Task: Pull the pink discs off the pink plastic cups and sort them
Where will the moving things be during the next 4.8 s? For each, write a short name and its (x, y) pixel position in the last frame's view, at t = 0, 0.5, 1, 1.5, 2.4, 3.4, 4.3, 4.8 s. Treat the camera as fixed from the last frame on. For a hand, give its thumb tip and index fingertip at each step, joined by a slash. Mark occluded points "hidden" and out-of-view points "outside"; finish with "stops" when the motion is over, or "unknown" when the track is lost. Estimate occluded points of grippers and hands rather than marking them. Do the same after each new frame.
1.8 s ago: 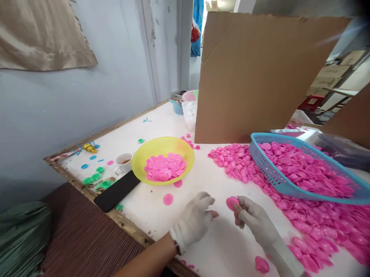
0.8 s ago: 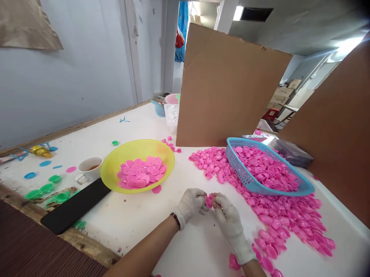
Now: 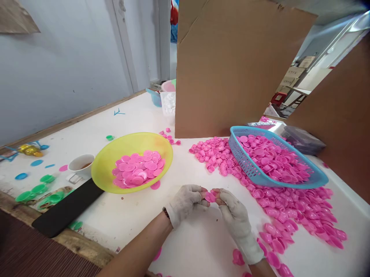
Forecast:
pink plastic disc: (210, 198) (210, 199) (220, 213) (224, 217) (223, 211) (221, 221) (264, 174) hidden
pink plastic cup: (212, 196) (212, 196) (220, 209) (222, 219) (222, 215) (223, 226) (261, 171) hidden
pink plastic disc: (155, 185) (155, 185) (155, 185) (155, 185) (155, 185) (155, 185) (155, 185) (182, 198)
left hand: (210, 198)/(210, 196) (209, 196)/(210, 198) (216, 209)/(220, 207) (221, 221)/(230, 209) (210, 215)/(227, 201) (220, 228)/(228, 210) (171, 201)/(178, 192) (176, 217)/(183, 207)
right hand: (222, 201)/(213, 198) (214, 207)/(210, 198) (217, 222)/(214, 209) (222, 225)/(215, 216) (225, 223)/(221, 208) (225, 238)/(225, 220) (259, 183)/(257, 181) (210, 173)/(207, 170)

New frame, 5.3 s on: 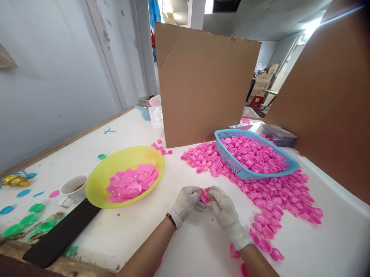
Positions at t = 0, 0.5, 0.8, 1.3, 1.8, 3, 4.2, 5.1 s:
pink plastic disc: (204, 198) (204, 199) (209, 202) (213, 210) (216, 214) (200, 201) hidden hidden
pink plastic cup: (207, 193) (205, 195) (209, 198) (213, 206) (216, 207) (205, 205) hidden hidden
pink plastic disc: (159, 265) (159, 265) (159, 265) hidden hidden hidden (163, 249) (192, 215)
left hand: (203, 194)/(207, 198) (204, 193)/(207, 197) (209, 203)/(212, 192) (207, 206)/(216, 197) (211, 210)/(215, 196) (200, 196)/(204, 203) (164, 259)/(167, 251) unknown
right hand: (213, 197)/(207, 198) (209, 205)/(206, 201) (210, 206)/(205, 197) (215, 213)/(211, 199) (217, 217)/(213, 204) (204, 212)/(201, 195) (252, 181)/(244, 175) (213, 197)/(209, 198)

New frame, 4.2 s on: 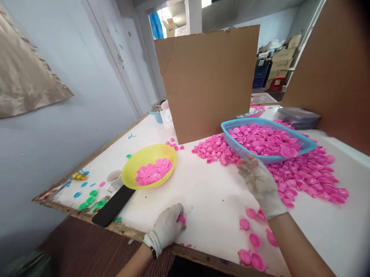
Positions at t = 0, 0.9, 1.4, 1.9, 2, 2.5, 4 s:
pink plastic disc: (182, 221) (200, 192) (210, 178) (213, 180) (213, 179) (212, 178) hidden
right hand: (253, 161)/(247, 157) (221, 180)/(217, 181) (219, 183)/(214, 180) (217, 191)/(212, 179) (218, 190)/(211, 182) (221, 188)/(215, 186) (354, 170)/(360, 161)

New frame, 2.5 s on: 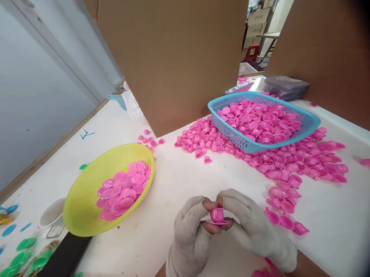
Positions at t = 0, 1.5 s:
left hand: (213, 223)/(216, 207) (209, 185)/(205, 177)
right hand: (227, 214)/(219, 216) (360, 147)/(363, 134)

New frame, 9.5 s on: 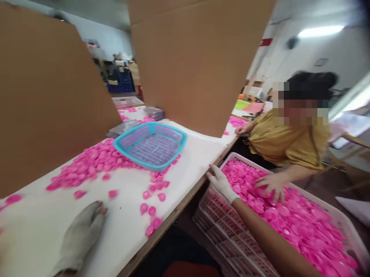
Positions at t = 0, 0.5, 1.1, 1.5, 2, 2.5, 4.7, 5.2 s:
right hand: (205, 173)/(206, 166) (193, 177)/(196, 170) (192, 175)/(193, 173) (192, 177)/(192, 174) unknown

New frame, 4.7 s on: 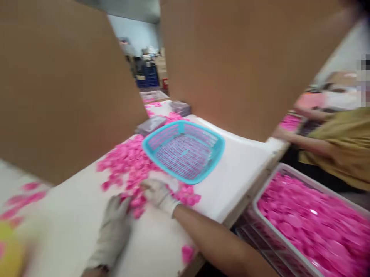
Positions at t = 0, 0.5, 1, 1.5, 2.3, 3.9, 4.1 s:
yellow plastic bowl: (9, 250) (9, 250) outside outside outside outside hidden
right hand: (145, 192)/(138, 190) (148, 190)/(149, 196) (142, 204)/(142, 210) (145, 203)/(143, 207) (143, 206)/(142, 211) stops

